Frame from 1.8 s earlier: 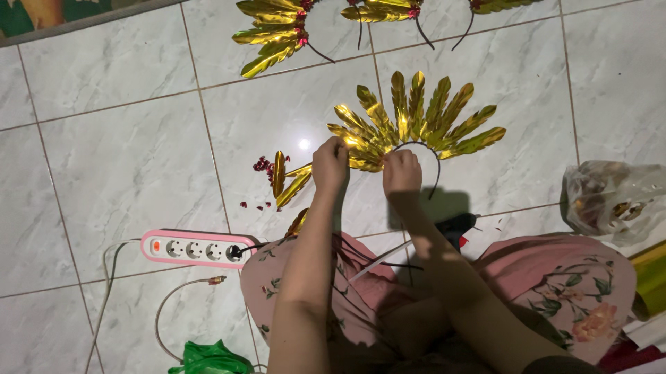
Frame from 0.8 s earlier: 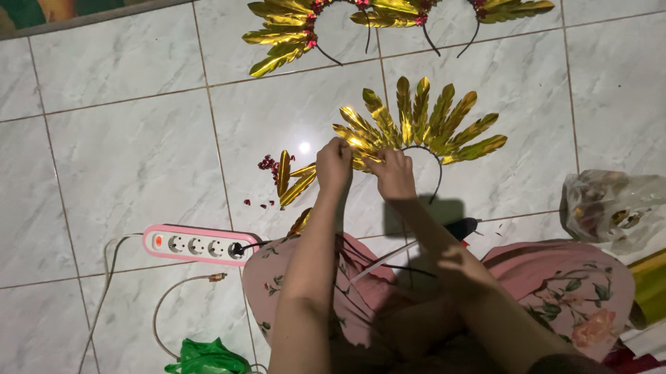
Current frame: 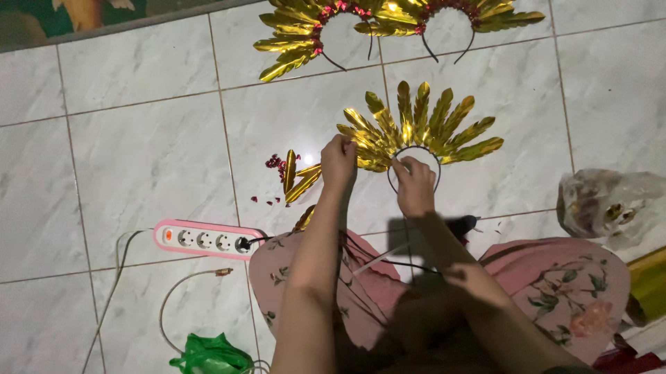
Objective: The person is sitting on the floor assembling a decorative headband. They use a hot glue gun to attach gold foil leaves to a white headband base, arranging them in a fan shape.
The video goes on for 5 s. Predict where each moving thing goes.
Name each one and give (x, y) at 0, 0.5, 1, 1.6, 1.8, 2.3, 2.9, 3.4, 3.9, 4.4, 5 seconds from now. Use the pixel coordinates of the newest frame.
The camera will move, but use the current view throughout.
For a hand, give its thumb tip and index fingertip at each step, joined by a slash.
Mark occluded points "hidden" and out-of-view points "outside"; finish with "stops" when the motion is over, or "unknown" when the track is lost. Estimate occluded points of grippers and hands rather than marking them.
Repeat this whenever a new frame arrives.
black hot glue gun: (459, 226) (459, 226) (459, 226) (459, 226) (459, 226) (459, 226) (459, 226) (459, 226) (459, 226) (497, 226) (492, 223)
gold foil leaf: (369, 155) hidden hidden hidden hidden hidden hidden hidden hidden (393, 154) (393, 154)
left hand: (353, 142)/(349, 142) (391, 168)/(386, 147) (395, 178)/(382, 150) (393, 181)/(380, 149) (392, 180)/(380, 150) (392, 180)/(381, 149) (391, 180)/(379, 148) (391, 178)/(380, 146) (393, 171)/(383, 142) (360, 179)/(352, 176) (361, 179)/(361, 176)
right hand: (403, 179)/(394, 161) (403, 146)/(401, 144) (376, 138)/(382, 130) (381, 137)/(381, 134) (386, 144)/(383, 139) (397, 155)/(393, 149) (395, 154)/(395, 151) (392, 159)/(386, 144) (403, 159)/(394, 141) (457, 214)/(459, 215) (473, 224)/(497, 208)

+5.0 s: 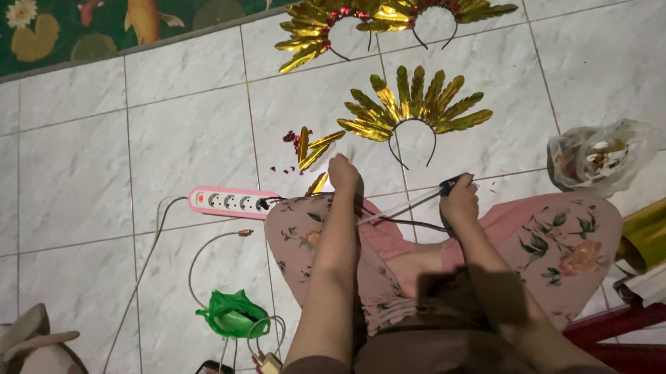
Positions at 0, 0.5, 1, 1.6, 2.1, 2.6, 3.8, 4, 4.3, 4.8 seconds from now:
black hot glue gun: (454, 185) (444, 146) (440, 148) (474, 144) (417, 161) (410, 158) (411, 162) (417, 158) (429, 153) (443, 148)
gold foil leaf: (348, 154) (407, 157) (412, 160) (400, 149) (398, 147) (397, 145) (398, 143) stops
left hand: (346, 163)/(346, 162) (402, 167)/(394, 160) (406, 162)/(405, 159) (380, 153)/(386, 138) (379, 149)/(390, 136) stops
right hand: (443, 196)/(463, 180) (424, 157)/(457, 137) (417, 157)/(456, 135) (452, 150)/(458, 148) (412, 171)/(411, 175) (407, 168)/(409, 176) (407, 173)/(411, 180) (412, 168)/(416, 170) (422, 162)/(423, 172) (435, 156)/(436, 170)

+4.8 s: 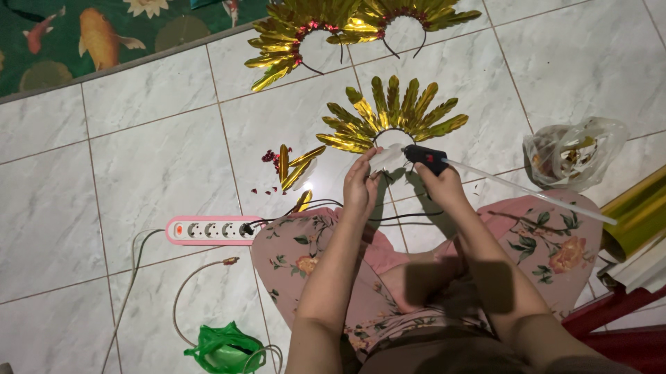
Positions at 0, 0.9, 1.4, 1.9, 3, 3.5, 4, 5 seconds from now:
black hot glue gun: (426, 158) (421, 158) (413, 165) (408, 169) (430, 190) (420, 189) (396, 150) (396, 150)
gold foil leaf: (386, 157) (387, 159) (386, 155) (385, 156) (374, 161) (381, 168) (367, 154) (347, 133)
left hand: (365, 163)/(375, 149) (368, 163)/(377, 150) (366, 163)/(375, 148) (367, 162)/(376, 148) (352, 164)/(360, 152) (359, 168)/(369, 156) (350, 154)/(355, 141) (335, 125)/(333, 124)
right hand: (419, 166)/(422, 180) (415, 165)/(419, 179) (406, 174)/(410, 185) (403, 178)/(405, 188) (427, 202)/(442, 193) (415, 183)/(424, 164) (382, 150)/(382, 146) (361, 137)/(365, 139)

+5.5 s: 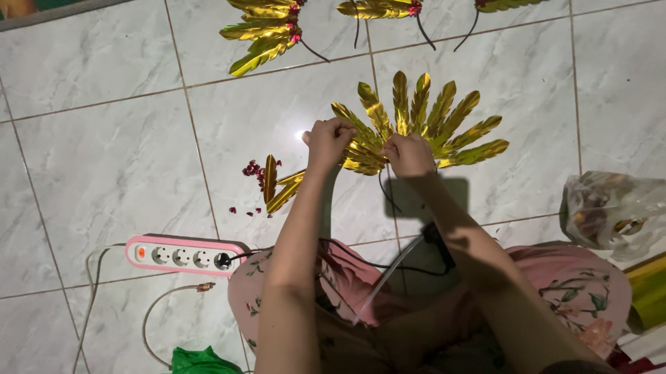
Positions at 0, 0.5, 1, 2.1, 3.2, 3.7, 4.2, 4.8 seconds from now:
black hot glue gun: (433, 235) (433, 235) (433, 235) (433, 235) (465, 231) (517, 293) (521, 293) (505, 266)
gold foil leaf: (367, 139) (364, 144) (364, 148) (359, 144) (393, 163) stops
left hand: (352, 131)/(351, 131) (353, 135)/(352, 134) (352, 136)/(351, 135) (344, 125)/(343, 118) (423, 225)/(409, 225) (436, 232)/(435, 228) (438, 230)/(450, 233) (303, 158)/(304, 158)
right hand: (381, 151)/(388, 148) (380, 156)/(386, 154) (391, 158)/(392, 155) (388, 165)/(374, 155) (444, 225)/(463, 207) (468, 228)/(490, 212) (477, 213)/(495, 202) (465, 199)/(468, 187)

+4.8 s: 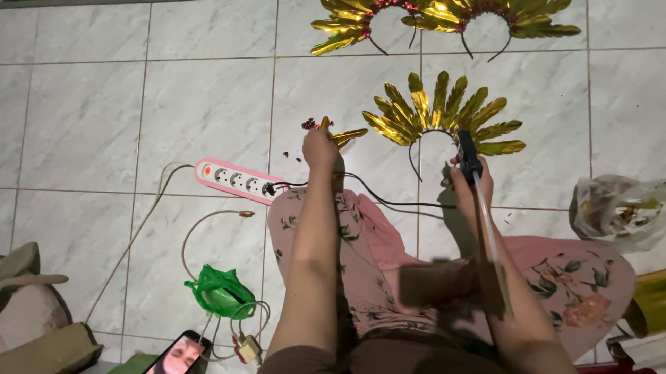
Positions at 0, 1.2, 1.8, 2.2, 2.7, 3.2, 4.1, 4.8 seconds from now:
black hot glue gun: (468, 156) (465, 162) (449, 175) (444, 177) (442, 180) (439, 177) (465, 156) (452, 173)
gold foil leaf: hidden (410, 144) (419, 140) (421, 140) (421, 141) (421, 145) (426, 159) (425, 151)
left hand: (331, 137)/(331, 138) (401, 149)/(409, 144) (411, 151)/(407, 128) (412, 151)/(408, 128) (411, 151)/(408, 128) (408, 147)/(408, 129) (417, 160)/(419, 140) (415, 154)/(417, 137)
right hand: (455, 169)/(459, 161) (458, 180)/(446, 176) (446, 196)/(438, 194) (444, 195)/(436, 196) (440, 196)/(445, 213) (438, 193)/(444, 209) (459, 170)/(461, 186) (449, 187)/(451, 206)

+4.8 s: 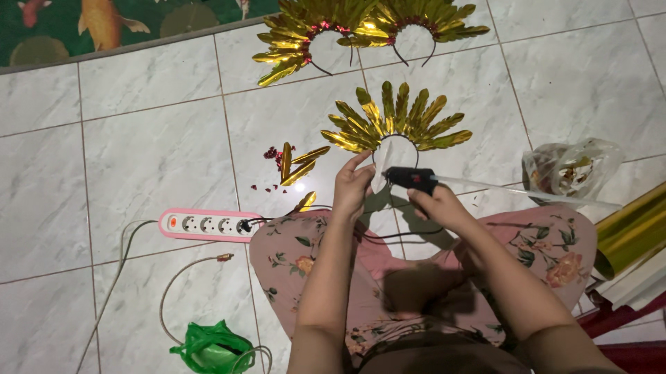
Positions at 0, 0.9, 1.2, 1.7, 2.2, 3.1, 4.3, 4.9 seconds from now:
black hot glue gun: (410, 179) (410, 180) (408, 186) (418, 199) (407, 217) (405, 220) (405, 220) hidden
gold foil leaf: (381, 164) (379, 166) (378, 167) (353, 161) (364, 180) (367, 196) (361, 147) (359, 150)
left hand: (373, 168)/(371, 153) (370, 170)/(368, 154) (368, 170)/(366, 155) (346, 166)/(339, 153) (354, 179)/(355, 168) (363, 195)/(369, 182) (350, 133)/(350, 132) (350, 142)/(349, 140)
right hand: (411, 192)/(417, 208) (409, 193)/(416, 209) (407, 200)/(415, 213) (420, 218)/(430, 199) (399, 193)/(395, 195) (392, 192)/(390, 194) (377, 162)/(379, 163) (371, 162)/(375, 157)

